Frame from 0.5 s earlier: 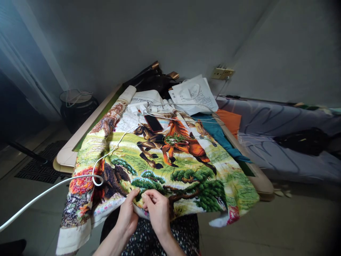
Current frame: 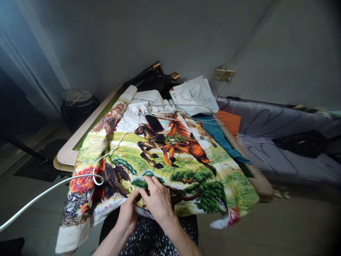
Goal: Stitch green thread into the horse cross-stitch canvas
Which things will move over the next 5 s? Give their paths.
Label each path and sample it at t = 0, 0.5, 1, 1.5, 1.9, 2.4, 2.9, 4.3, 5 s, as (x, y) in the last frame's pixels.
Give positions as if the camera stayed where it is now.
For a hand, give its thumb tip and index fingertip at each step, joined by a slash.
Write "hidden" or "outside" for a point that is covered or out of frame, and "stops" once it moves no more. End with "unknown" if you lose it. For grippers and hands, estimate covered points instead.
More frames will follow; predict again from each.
needle with green thread: (141, 189) (149, 182) (143, 188) (320, 185) (146, 192) (146, 191) (144, 195) (143, 195) (144, 187)
right hand: (143, 187)/(143, 178) (150, 180)/(151, 188) (147, 182)/(144, 187) (275, 173)/(276, 195) (149, 193)/(144, 195) (148, 192)/(143, 196) (144, 195)/(143, 198) (145, 194)/(143, 198) (146, 185)/(142, 188)

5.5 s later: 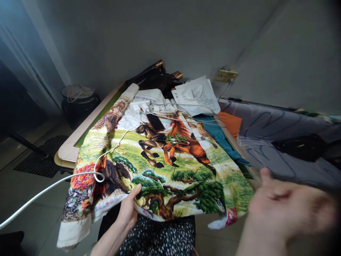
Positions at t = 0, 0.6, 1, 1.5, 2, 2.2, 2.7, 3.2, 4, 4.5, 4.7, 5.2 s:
needle with green thread: (145, 187) (146, 190) (146, 190) (143, 193) (143, 193) (143, 193) (143, 193) (143, 192) (145, 186) (256, 184) (152, 190) (146, 190)

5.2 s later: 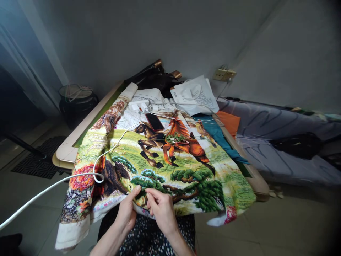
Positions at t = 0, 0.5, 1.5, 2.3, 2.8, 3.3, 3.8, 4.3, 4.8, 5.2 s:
needle with green thread: (145, 190) (144, 189) (143, 191) (231, 179) (145, 190) (144, 190) (142, 193) (141, 193) (144, 185) (144, 187)
right hand: (148, 192)/(142, 192) (146, 191)/(141, 193) (145, 189)/(145, 187) (231, 180)/(232, 190) (148, 192)/(141, 193) (145, 192)/(141, 196) (143, 194)/(140, 197) (143, 192)/(140, 197) (150, 181)/(147, 185) unknown

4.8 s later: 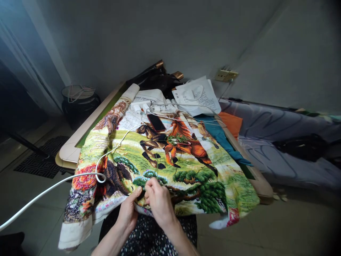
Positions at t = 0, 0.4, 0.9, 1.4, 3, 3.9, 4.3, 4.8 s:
needle with green thread: (146, 186) (146, 188) (147, 190) (147, 190) (147, 186) (231, 209) (179, 197) (148, 190)

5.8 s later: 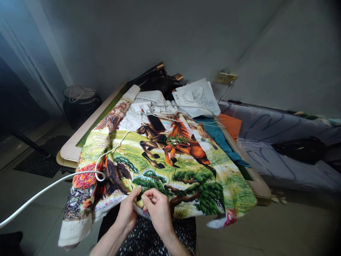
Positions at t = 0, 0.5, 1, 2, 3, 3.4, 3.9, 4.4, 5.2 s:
needle with green thread: (143, 195) (143, 195) (142, 194) (142, 193) (141, 193) (142, 192) (145, 189) (154, 181) (260, 162)
right hand: (142, 194)/(142, 199) (141, 193)/(141, 196) (142, 193)/(141, 198) (144, 193)/(141, 197) (144, 193)/(140, 197) (143, 189)/(143, 194) (146, 192)/(141, 183) (156, 180)/(152, 180) (270, 157)/(273, 171)

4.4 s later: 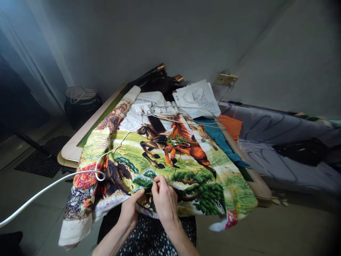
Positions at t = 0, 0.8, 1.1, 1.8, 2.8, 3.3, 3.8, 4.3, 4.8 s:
needle with green thread: (154, 181) (260, 162) (187, 180) (145, 191) (144, 191) (141, 186) (236, 187) (145, 191) (145, 191)
right hand: (156, 180)/(152, 180) (270, 158)/(272, 172) (192, 173)/(192, 176) (148, 193)/(142, 194) (148, 191)/(144, 193) (147, 184)/(142, 188) (204, 183)/(205, 192) (147, 193)/(142, 195) (146, 194)/(141, 195)

